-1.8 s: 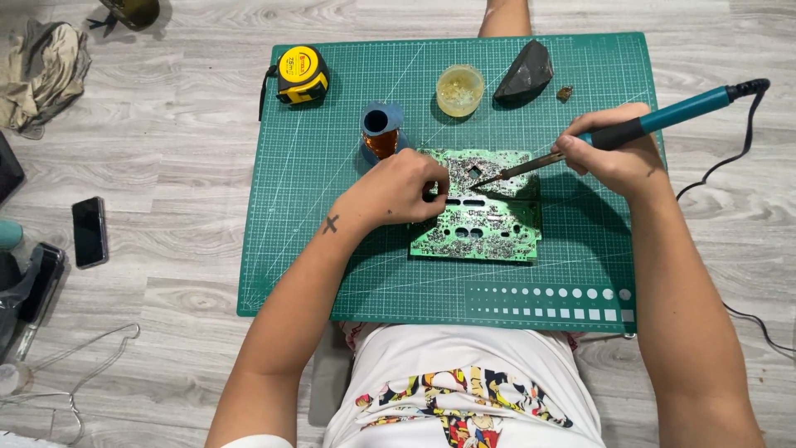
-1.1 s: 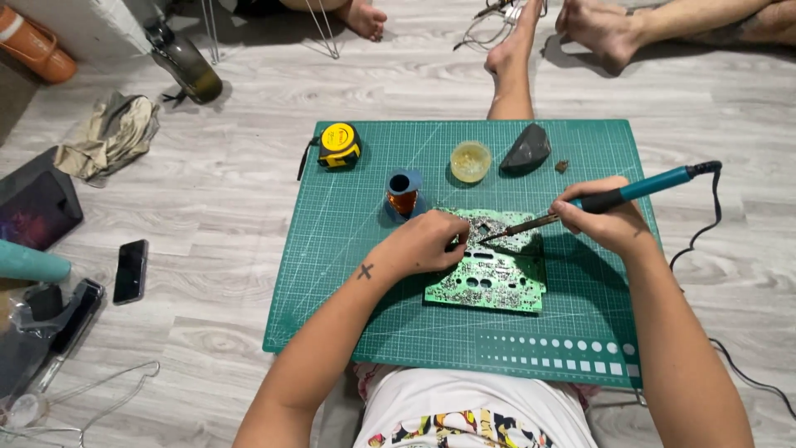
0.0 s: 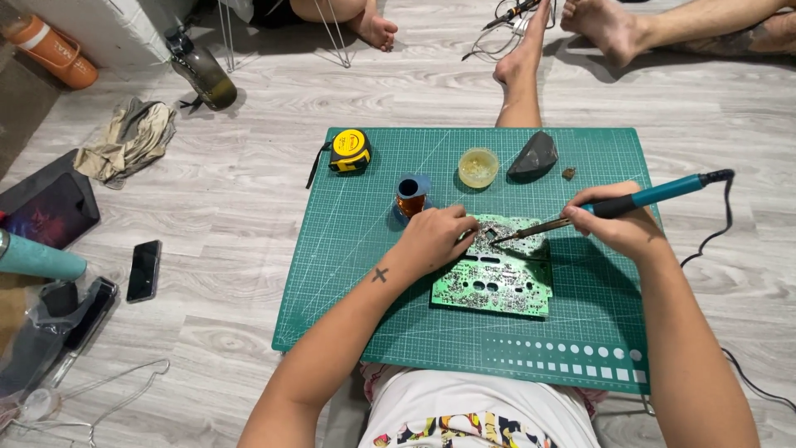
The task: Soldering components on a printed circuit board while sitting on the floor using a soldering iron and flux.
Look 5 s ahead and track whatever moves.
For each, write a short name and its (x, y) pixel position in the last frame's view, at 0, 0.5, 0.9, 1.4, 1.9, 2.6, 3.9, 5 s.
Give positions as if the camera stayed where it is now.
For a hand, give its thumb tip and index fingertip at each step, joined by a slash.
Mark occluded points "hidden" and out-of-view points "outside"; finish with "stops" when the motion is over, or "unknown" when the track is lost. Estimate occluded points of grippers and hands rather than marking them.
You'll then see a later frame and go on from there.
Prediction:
left hand: (473, 232)/(471, 227) (475, 234)/(473, 229) (475, 239)/(474, 233) (476, 239)/(473, 236) (474, 251)/(475, 248) (472, 249)/(473, 245) (476, 242)/(476, 238) (478, 244)/(479, 238)

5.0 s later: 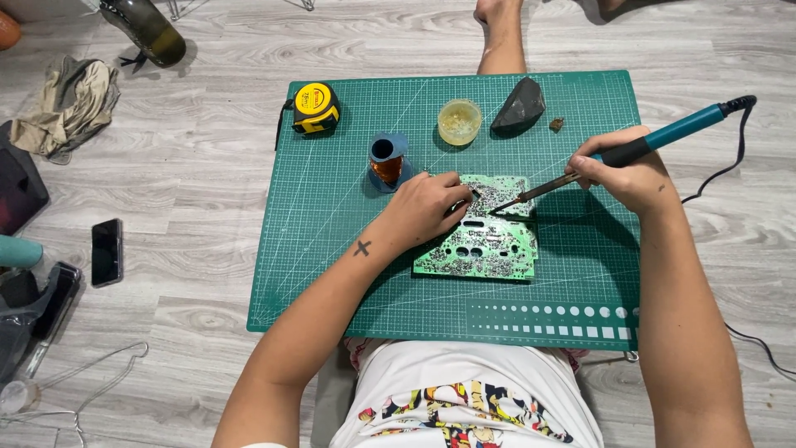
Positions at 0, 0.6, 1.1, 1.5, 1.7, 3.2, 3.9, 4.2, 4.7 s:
left hand: (465, 205)/(465, 198) (468, 210)/(470, 202) (462, 205)/(472, 196) (462, 207)/(471, 200) (461, 207)/(472, 200) (458, 194)/(453, 194) (451, 193)/(447, 193) stops

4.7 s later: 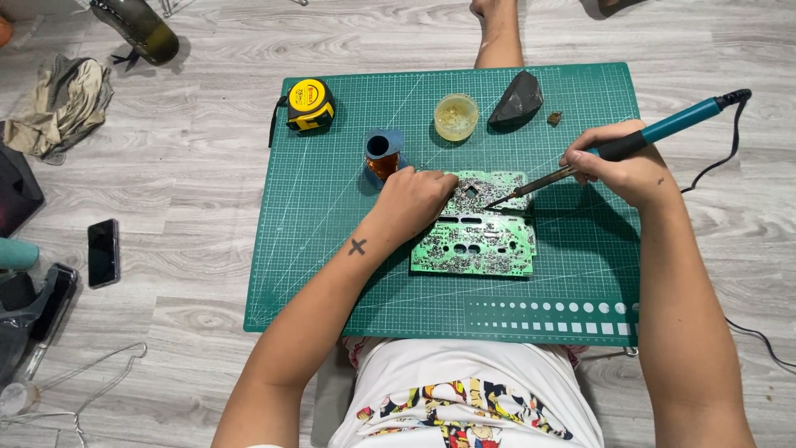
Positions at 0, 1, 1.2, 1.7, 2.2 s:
left hand: (445, 186)/(442, 187) (449, 180)/(459, 184) (454, 182)/(462, 185) (458, 184)/(470, 184) (464, 179)/(457, 171)

